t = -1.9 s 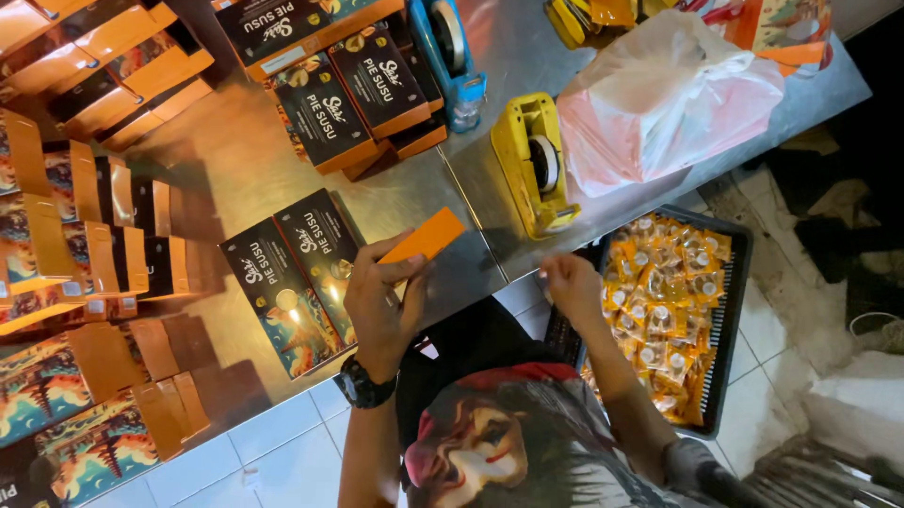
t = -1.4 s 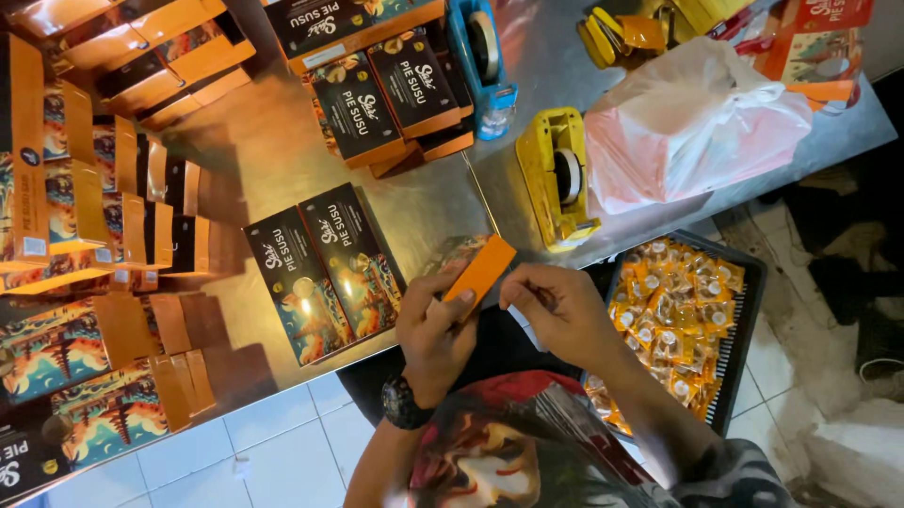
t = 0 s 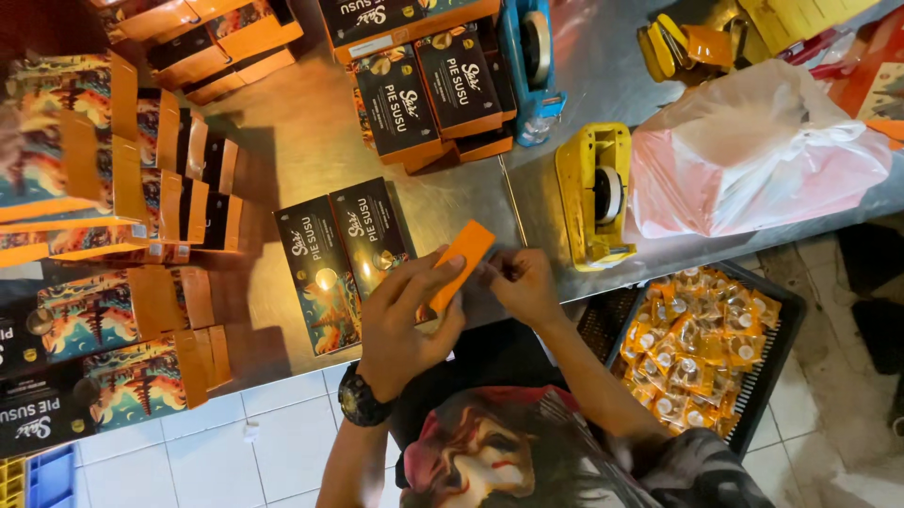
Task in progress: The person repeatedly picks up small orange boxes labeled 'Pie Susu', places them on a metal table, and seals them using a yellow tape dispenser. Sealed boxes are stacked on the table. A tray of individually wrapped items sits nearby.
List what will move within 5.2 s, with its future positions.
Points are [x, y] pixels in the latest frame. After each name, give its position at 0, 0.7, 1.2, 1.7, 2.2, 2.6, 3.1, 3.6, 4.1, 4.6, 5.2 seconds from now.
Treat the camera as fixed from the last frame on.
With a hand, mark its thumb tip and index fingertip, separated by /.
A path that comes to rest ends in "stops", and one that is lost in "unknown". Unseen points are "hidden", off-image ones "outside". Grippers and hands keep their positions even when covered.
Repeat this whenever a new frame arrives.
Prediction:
orange and black Pie Susu box: [458, 268] [465, 264] [452, 284] [516, 244] [534, 250] [536, 257] [529, 257] [532, 254] [532, 249] [539, 248] [504, 243]
left hand: [459, 290]/[465, 262] [476, 276]/[460, 276] [444, 316]/[440, 251] [481, 307]/[469, 306] [504, 289]/[512, 271] [503, 295]/[497, 283] [497, 295]/[521, 275] [499, 296]/[511, 278] [514, 296]/[507, 279] [515, 277]/[505, 236] [499, 264]/[476, 226]
right hand: [474, 262]/[500, 291] [463, 273]/[480, 284] [640, 229]/[649, 244] [622, 235]/[621, 251] [558, 298]/[554, 305] [521, 284]/[522, 300] [524, 283]/[524, 300] [511, 281]/[517, 295] [520, 288]/[534, 291] [630, 230]/[631, 246] [637, 265]/[632, 281]

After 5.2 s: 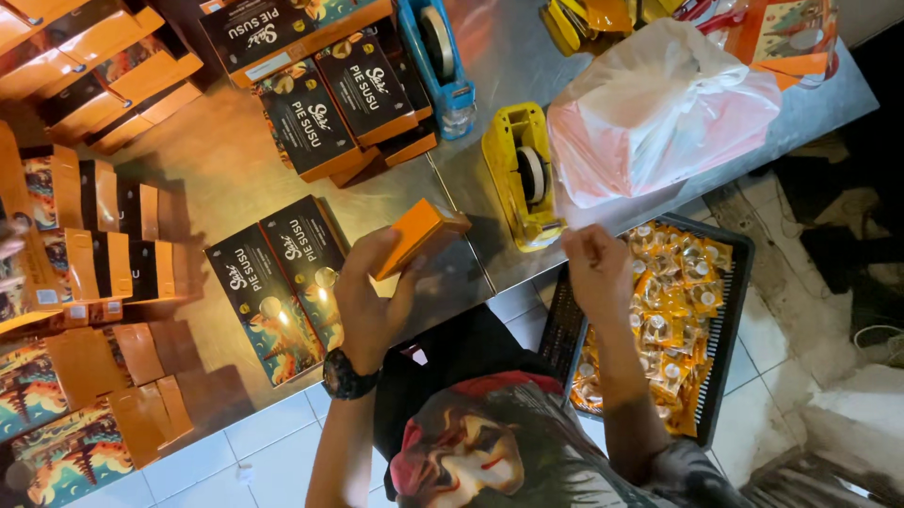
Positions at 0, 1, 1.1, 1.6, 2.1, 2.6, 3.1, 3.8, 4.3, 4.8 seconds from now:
orange and black Pie Susu box: [420, 238] [431, 263] [429, 262] [430, 263] [432, 262] [429, 263] [427, 265] [414, 256] [406, 327] [297, 284]
left hand: [422, 260]/[386, 228] [423, 286]/[426, 279] [426, 281]/[425, 279] [424, 286]/[425, 283] [426, 295]/[433, 276] [420, 297]/[436, 271] [404, 296]/[424, 265] [417, 265]/[391, 253] [384, 385]/[388, 381] [235, 337]/[202, 316]
right hand: [567, 236]/[567, 252] [465, 280]/[457, 302] [456, 277]/[453, 298] [453, 280]/[459, 301] [448, 274]/[469, 303] [463, 284]/[465, 307] [456, 278]/[458, 300] [422, 259]/[435, 281] [419, 294]/[409, 263] [342, 288]/[315, 264]

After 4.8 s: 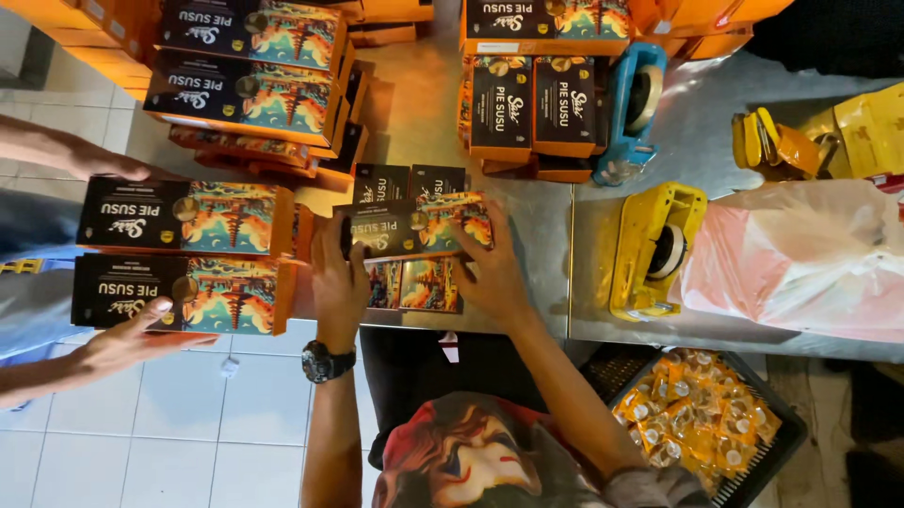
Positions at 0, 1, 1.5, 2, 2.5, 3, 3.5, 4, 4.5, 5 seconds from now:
orange and black Pie Susu box: [415, 229] [414, 213] [413, 200] stops
orange and black Pie Susu box: [547, 20] [535, 16] [593, 40] [575, 279] [558, 284] [548, 265] [542, 269] [538, 261] [540, 249] [534, 245]
left hand: [354, 243]/[342, 212] [406, 278]/[381, 233] [422, 261]/[379, 214] [541, 289]/[560, 263] [539, 285]/[558, 270] [535, 270]/[548, 252] [542, 278]/[550, 259] [538, 270]/[539, 247] [543, 255]/[543, 228] [541, 256]/[537, 226]
right hand: [456, 253]/[451, 221] [565, 57]/outside [594, 69]/outside [574, 307]/[665, 216] [569, 285]/[582, 250] [683, 281]/[661, 287] [639, 331]/[624, 341] [666, 337]/[646, 351] [637, 326]/[620, 347] [632, 337]/[616, 347]

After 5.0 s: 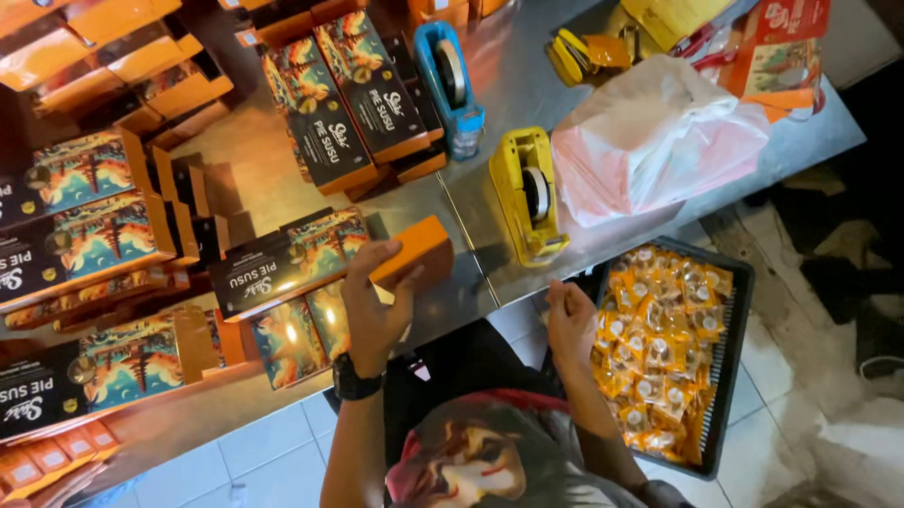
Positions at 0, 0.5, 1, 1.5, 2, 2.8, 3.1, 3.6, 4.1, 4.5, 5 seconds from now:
orange and black Pie Susu box: [411, 255] [431, 271] [427, 257] [421, 259] [416, 265] [378, 224] stops
left hand: [413, 265]/[391, 243] [438, 284]/[417, 267] [458, 306]/[459, 275] [444, 283]/[440, 295] [450, 319]/[439, 283] [561, 244]/[561, 250] [571, 230]/[569, 227] [545, 240]/[539, 245] [501, 212]/[515, 201] [591, 283]/[596, 247] [564, 228]/[563, 230]
right hand: [555, 282]/[547, 298] [499, 287]/[495, 311] [472, 299]/[473, 321] [481, 288]/[479, 316] [527, 283]/[529, 313] [565, 270]/[567, 280] [568, 260]/[568, 283] [580, 249]/[589, 270] [568, 270]/[580, 288] [580, 280]/[588, 293] [570, 255]/[565, 268]

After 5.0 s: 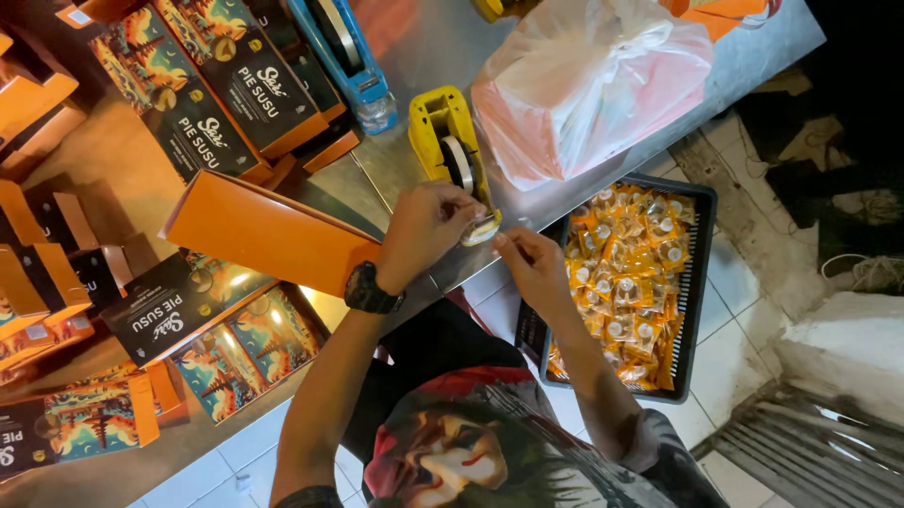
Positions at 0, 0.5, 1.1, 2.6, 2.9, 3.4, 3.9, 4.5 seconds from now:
orange and black Pie Susu box: [274, 236] [274, 236] [274, 236] [358, 280] [372, 269] [378, 269] [383, 263] [349, 258]
left hand: [482, 211]/[481, 214] [487, 200]/[480, 202] [485, 199]/[473, 203] [345, 299]/[280, 357] [347, 299]/[304, 317] [353, 313]/[327, 350] [364, 302]/[320, 314] [341, 297]/[282, 302]
right hand: [496, 238]/[493, 252] [497, 228]/[488, 241] [489, 245]/[479, 253] [361, 303]/[360, 324] [373, 289]/[372, 315] [382, 290]/[390, 313] [374, 279]/[403, 310] [373, 271]/[397, 249]

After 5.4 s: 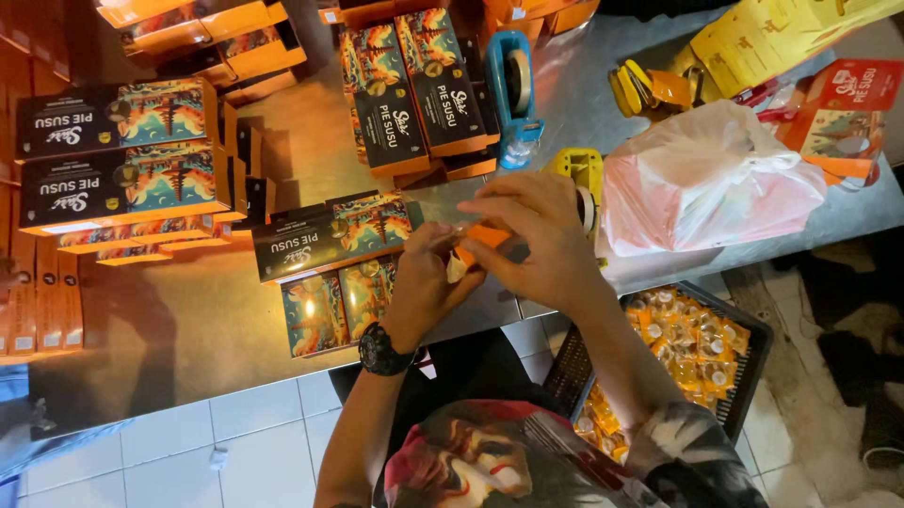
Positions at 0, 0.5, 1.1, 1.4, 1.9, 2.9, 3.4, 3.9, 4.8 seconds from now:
orange and black Pie Susu box: [480, 246] [491, 238] [447, 250] [438, 251] [504, 281] [500, 249] [500, 252] [482, 238] [499, 244]
left hand: [489, 274]/[461, 245] [494, 267]/[507, 234] [440, 266]/[418, 239] [405, 303]/[364, 295] [429, 317]/[404, 261] [510, 275]/[517, 266] [510, 282]/[519, 267] [471, 262]/[493, 224] [451, 278]/[459, 250]
right hand: [459, 240]/[459, 208] [521, 224]/[528, 234] [610, 221]/[601, 234] [567, 226]/[606, 182] [525, 297]/[535, 241] [543, 253]/[541, 270] [535, 255]/[545, 279] [501, 240]/[496, 258] [600, 233]/[592, 252]

